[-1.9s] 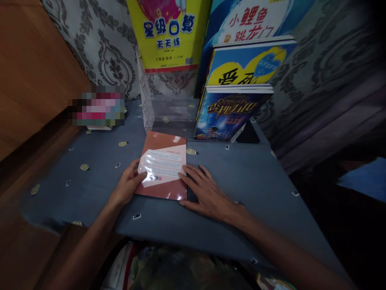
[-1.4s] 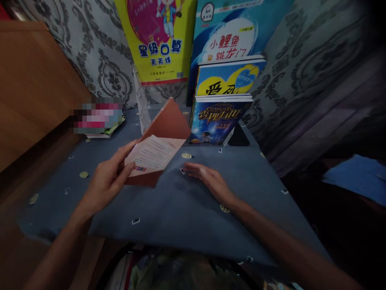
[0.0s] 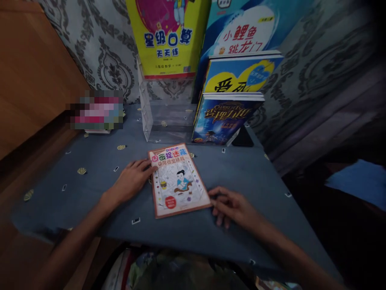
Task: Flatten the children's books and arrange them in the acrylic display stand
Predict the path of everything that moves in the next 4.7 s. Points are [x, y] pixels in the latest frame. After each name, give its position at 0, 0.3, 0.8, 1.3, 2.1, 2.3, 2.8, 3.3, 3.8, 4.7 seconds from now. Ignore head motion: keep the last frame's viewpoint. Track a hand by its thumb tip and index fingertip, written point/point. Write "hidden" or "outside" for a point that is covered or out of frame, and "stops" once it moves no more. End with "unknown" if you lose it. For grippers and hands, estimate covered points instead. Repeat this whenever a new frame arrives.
orange-bordered children's picture book: [178, 179] [176, 183] [184, 173] [185, 174] [185, 174] [185, 174] [185, 174] [185, 174] [185, 174] [173, 176]
left hand: [149, 174]/[158, 169] [160, 172]/[165, 165] [174, 166]/[180, 158] [176, 158]/[177, 150] [175, 157]/[174, 150] [175, 157]/[174, 149] [182, 156]/[186, 153] [202, 159]/[204, 152] [202, 161]/[205, 159] [201, 189]/[196, 188]
right hand: [207, 199]/[203, 195] [202, 188]/[197, 188] [200, 169]/[193, 164] [195, 162]/[188, 157] [189, 156]/[186, 148] [196, 154]/[192, 148] [207, 149]/[196, 145] [208, 149]/[195, 144] [207, 154]/[196, 146] [203, 152]/[197, 151]

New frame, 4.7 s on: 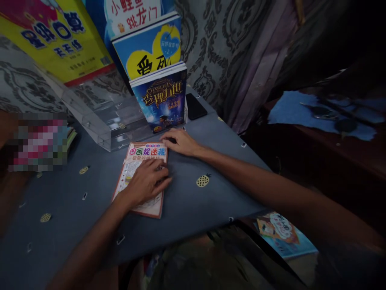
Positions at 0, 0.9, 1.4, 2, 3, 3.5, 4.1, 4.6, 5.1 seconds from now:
orange-bordered children's picture book: [144, 176] [136, 181] [136, 181] [143, 182] [144, 172] stops
left hand: [170, 177]/[169, 178] [159, 163]/[157, 166] [161, 163]/[158, 166] [134, 158]/[131, 159] [165, 189]/[170, 183] [167, 198]/[170, 186] [164, 195]/[173, 188] [165, 199]/[170, 185] [161, 203]/[167, 181]
right hand: [163, 141]/[158, 142] [166, 131]/[161, 134] [165, 136]/[161, 141] [159, 157]/[160, 157] [161, 151]/[155, 146] [164, 165]/[157, 163] [166, 178]/[157, 165] [172, 194]/[154, 162] [172, 194]/[154, 163]

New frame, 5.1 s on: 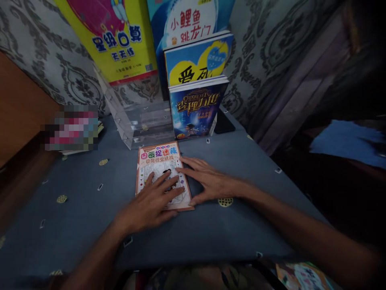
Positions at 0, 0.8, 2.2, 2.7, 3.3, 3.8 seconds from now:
left hand: [175, 213]/[185, 191] [182, 208]/[189, 188] [154, 160]/[155, 150] stops
right hand: [188, 206]/[173, 169] [191, 198]/[176, 168] [172, 161]/[169, 147] [173, 164]/[171, 149] [174, 166]/[172, 151] [179, 194]/[169, 165]

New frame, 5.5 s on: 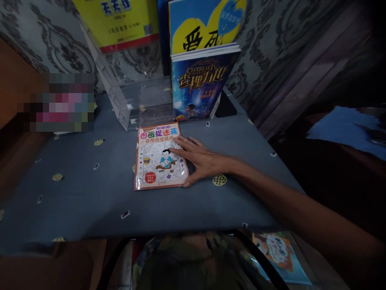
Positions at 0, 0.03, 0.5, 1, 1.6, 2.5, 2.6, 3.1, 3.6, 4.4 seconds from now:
right hand: [183, 188]/[167, 149] [183, 188]/[167, 149] [183, 188]/[167, 149] [183, 188]/[167, 148] [184, 189]/[168, 150] [172, 162]/[164, 146] [166, 153]/[160, 141] [149, 144]/[144, 134] [150, 145]/[145, 134] [156, 139]/[154, 133]

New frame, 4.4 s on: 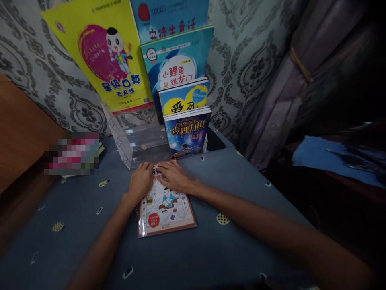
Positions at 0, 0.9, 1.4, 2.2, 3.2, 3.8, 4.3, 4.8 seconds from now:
left hand: [150, 172]/[155, 167] [153, 172]/[158, 164] [162, 170]/[165, 165] [177, 181]/[181, 177] [181, 195]/[186, 193] [183, 208]/[190, 207] [186, 234]/[192, 208] [184, 231]/[192, 219]
right hand: [158, 177]/[155, 171] [176, 168]/[172, 165] [178, 165]/[170, 162] [180, 167]/[171, 165] [176, 169]/[171, 164] [176, 169]/[172, 164] [174, 174]/[171, 165] [182, 198]/[176, 180]

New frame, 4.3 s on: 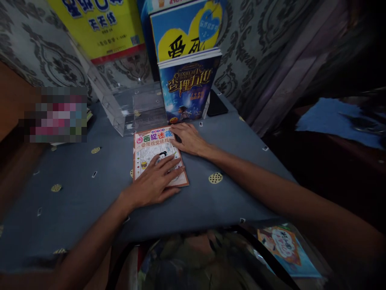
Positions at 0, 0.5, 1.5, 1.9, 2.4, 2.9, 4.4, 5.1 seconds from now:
left hand: [179, 191]/[186, 170] [177, 189]/[185, 179] [164, 200]/[176, 189] [144, 207]/[150, 195] [142, 206]/[149, 196] [136, 171]/[133, 157] [126, 141]/[136, 143] [120, 143]/[142, 140]
right hand: [170, 140]/[167, 131] [176, 162]/[171, 146] [184, 185]/[171, 147] [183, 184]/[171, 147] [180, 187]/[168, 155] [163, 170]/[163, 150] [171, 152]/[173, 128] [168, 153]/[159, 138]

